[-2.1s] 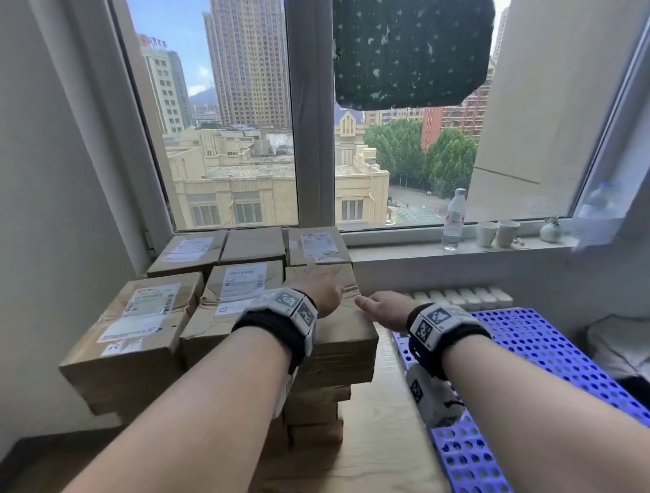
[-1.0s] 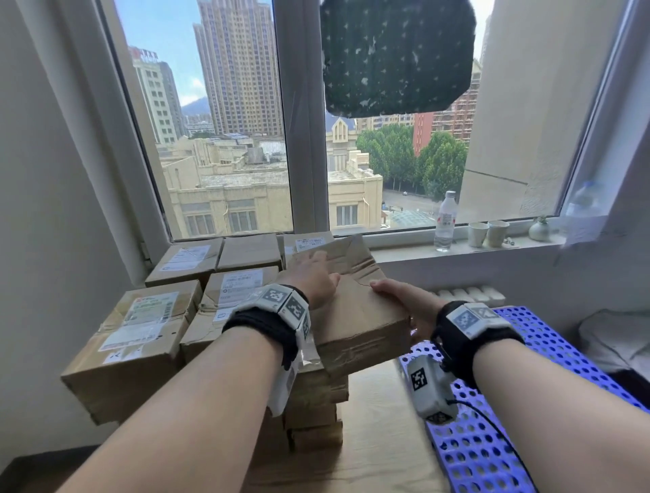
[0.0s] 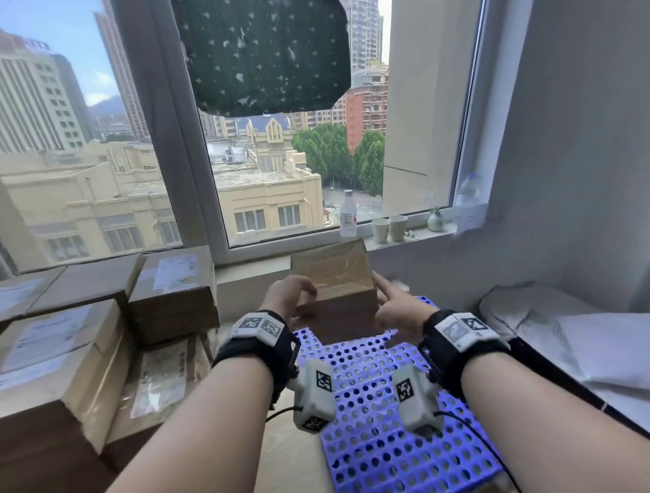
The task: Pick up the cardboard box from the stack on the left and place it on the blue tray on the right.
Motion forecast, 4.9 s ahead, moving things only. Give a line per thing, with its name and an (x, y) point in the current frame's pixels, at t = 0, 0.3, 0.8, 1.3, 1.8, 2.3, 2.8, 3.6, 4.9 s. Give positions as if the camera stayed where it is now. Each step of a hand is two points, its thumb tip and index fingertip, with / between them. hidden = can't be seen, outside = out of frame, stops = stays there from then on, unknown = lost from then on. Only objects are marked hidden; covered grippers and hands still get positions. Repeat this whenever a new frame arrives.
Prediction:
cardboard box with white shipping label: (335, 291) (349, 276) (346, 291) (333, 325) (334, 340) (336, 343) (336, 345) (327, 328) (327, 328)
left hand: (313, 293)/(314, 292) (317, 268)/(319, 276) (329, 285)/(328, 288) (318, 334)/(319, 326) (315, 348)/(318, 338) (320, 345)/(317, 341) (319, 345)/(312, 347) (313, 314)/(304, 316) outside
right hand: (378, 324)/(360, 271) (383, 256)/(378, 272) (369, 288)/(371, 287) (347, 323)/(347, 317) (348, 322)/(347, 329) (350, 330)/(350, 335) (350, 328)/(350, 334) (341, 312)/(339, 310) (36, 371)/(68, 367)

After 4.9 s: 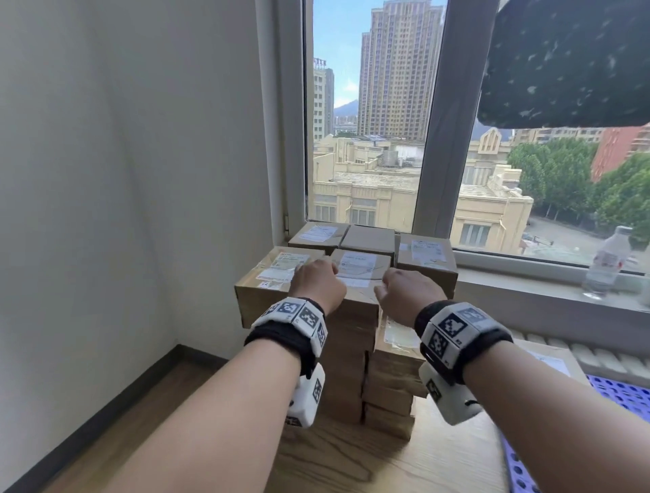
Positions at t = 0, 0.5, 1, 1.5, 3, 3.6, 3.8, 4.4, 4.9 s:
creased cardboard box with white label: (355, 283) (355, 283) (354, 282) (359, 276) outside outside outside (639, 398) (635, 401)
left hand: (331, 278)/(335, 268) (333, 254)/(331, 255) (337, 262)/(330, 263) (335, 251)/(341, 259) outside/(648, 338) outside outside/(620, 344) (597, 380)/(595, 373) (580, 372)/(582, 363)
right hand: (378, 282)/(385, 288) (374, 264)/(385, 270) (368, 269)/(378, 286) (378, 257)/(386, 273) outside outside outside outside outside

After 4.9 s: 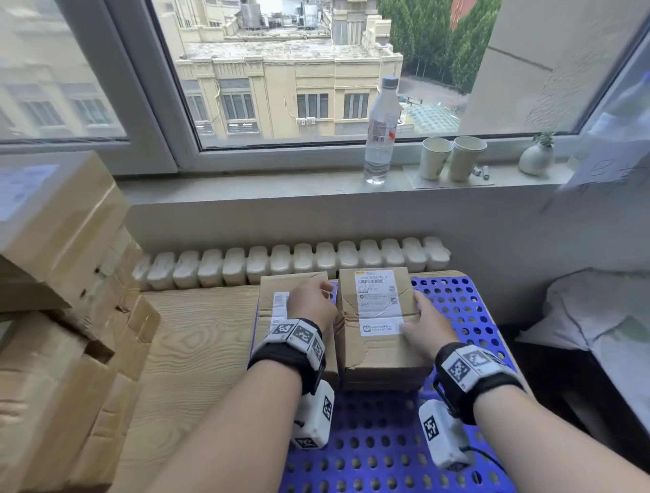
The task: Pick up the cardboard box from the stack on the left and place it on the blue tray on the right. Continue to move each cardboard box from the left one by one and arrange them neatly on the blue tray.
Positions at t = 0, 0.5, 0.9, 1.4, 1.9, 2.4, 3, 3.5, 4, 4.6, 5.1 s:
left hand: (326, 307)/(334, 290) (312, 336)/(298, 294) (310, 323)/(305, 288) (295, 397)/(291, 355) outside/(106, 473) outside unknown
right hand: (400, 323)/(402, 298) (396, 329)/(393, 291) (380, 320)/(377, 294) (355, 402)/(357, 365) outside outside outside outside outside unknown

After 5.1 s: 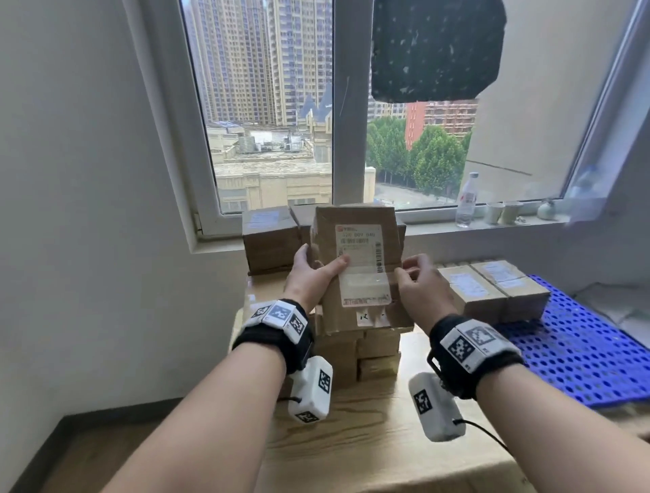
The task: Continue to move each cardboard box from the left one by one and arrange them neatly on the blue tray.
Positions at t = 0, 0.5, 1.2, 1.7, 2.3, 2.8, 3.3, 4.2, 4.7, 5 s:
taped cardboard box with greenish label: (361, 268) (474, 268) (591, 283) (588, 257) (565, 263) (546, 279) stops
left hand: (356, 254)/(310, 243) (471, 256)/(430, 249) (595, 268)/(553, 268) (585, 242)/(560, 249) (549, 254)/(542, 257) (529, 272)/(512, 265) (531, 279)/(510, 265) (526, 272)/(511, 268) (506, 281)/(497, 276) (494, 296)/(481, 291)
right hand: (400, 269)/(400, 266) (517, 265)/(502, 268) (639, 277)/(606, 284) (624, 247)/(600, 259) (590, 249)/(576, 264) (558, 271)/(553, 282) (553, 277)/(544, 291) (544, 277)/(532, 270) (529, 278)/(518, 275) (517, 291)/(507, 292)

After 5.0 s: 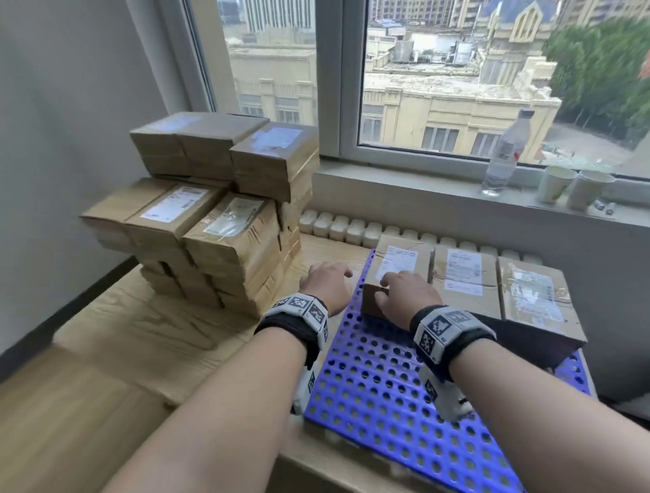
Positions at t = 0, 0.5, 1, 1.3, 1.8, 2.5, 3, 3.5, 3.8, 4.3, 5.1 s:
cardboard box with yellow-cornered label: (168, 140) (168, 140) (168, 140) (168, 140) (168, 140) (163, 131) (161, 130) (159, 130) (156, 129) (136, 113) (126, 48)
left hand: (348, 282)/(350, 271) (173, 282)/(185, 270) (73, 217)/(91, 209) (95, 173)/(107, 167) (117, 132)/(112, 132) (152, 123)/(159, 144) (152, 133)/(157, 146) (148, 133)/(155, 144) (142, 135)/(143, 140) (119, 114)/(121, 120) (95, 47)/(141, 66)
right hand: (379, 288)/(384, 286) (207, 291)/(219, 278) (129, 220)/(139, 211) (135, 175)/(144, 172) (134, 141)/(142, 138) (147, 125)/(158, 124) (149, 125)/(164, 123) (151, 129)/(163, 127) (147, 131)/(167, 121) (142, 117)/(164, 93) (154, 74)/(159, 48)

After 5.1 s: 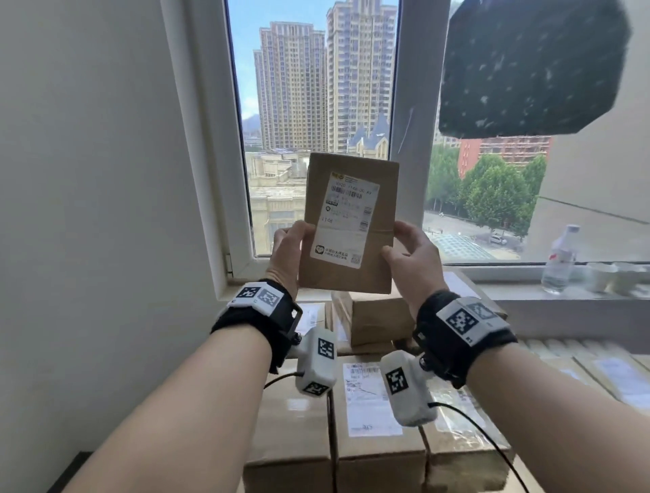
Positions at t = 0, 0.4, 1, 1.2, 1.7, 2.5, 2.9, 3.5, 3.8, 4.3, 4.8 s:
cardboard box with yellow-cornered label: (348, 224) (418, 215) outside outside outside outside outside outside outside stops
left hand: (319, 226)/(311, 232) (385, 210)/(358, 221) (601, 275)/(541, 268) outside/(606, 309) outside outside outside (648, 488)/outside (644, 455)/(596, 473) (579, 366)/(550, 380) (488, 264)/(482, 267)
right hand: (386, 247)/(387, 220) (460, 240)/(457, 211) outside outside outside outside outside outside outside (583, 350)/(595, 373) (506, 290)/(508, 305)

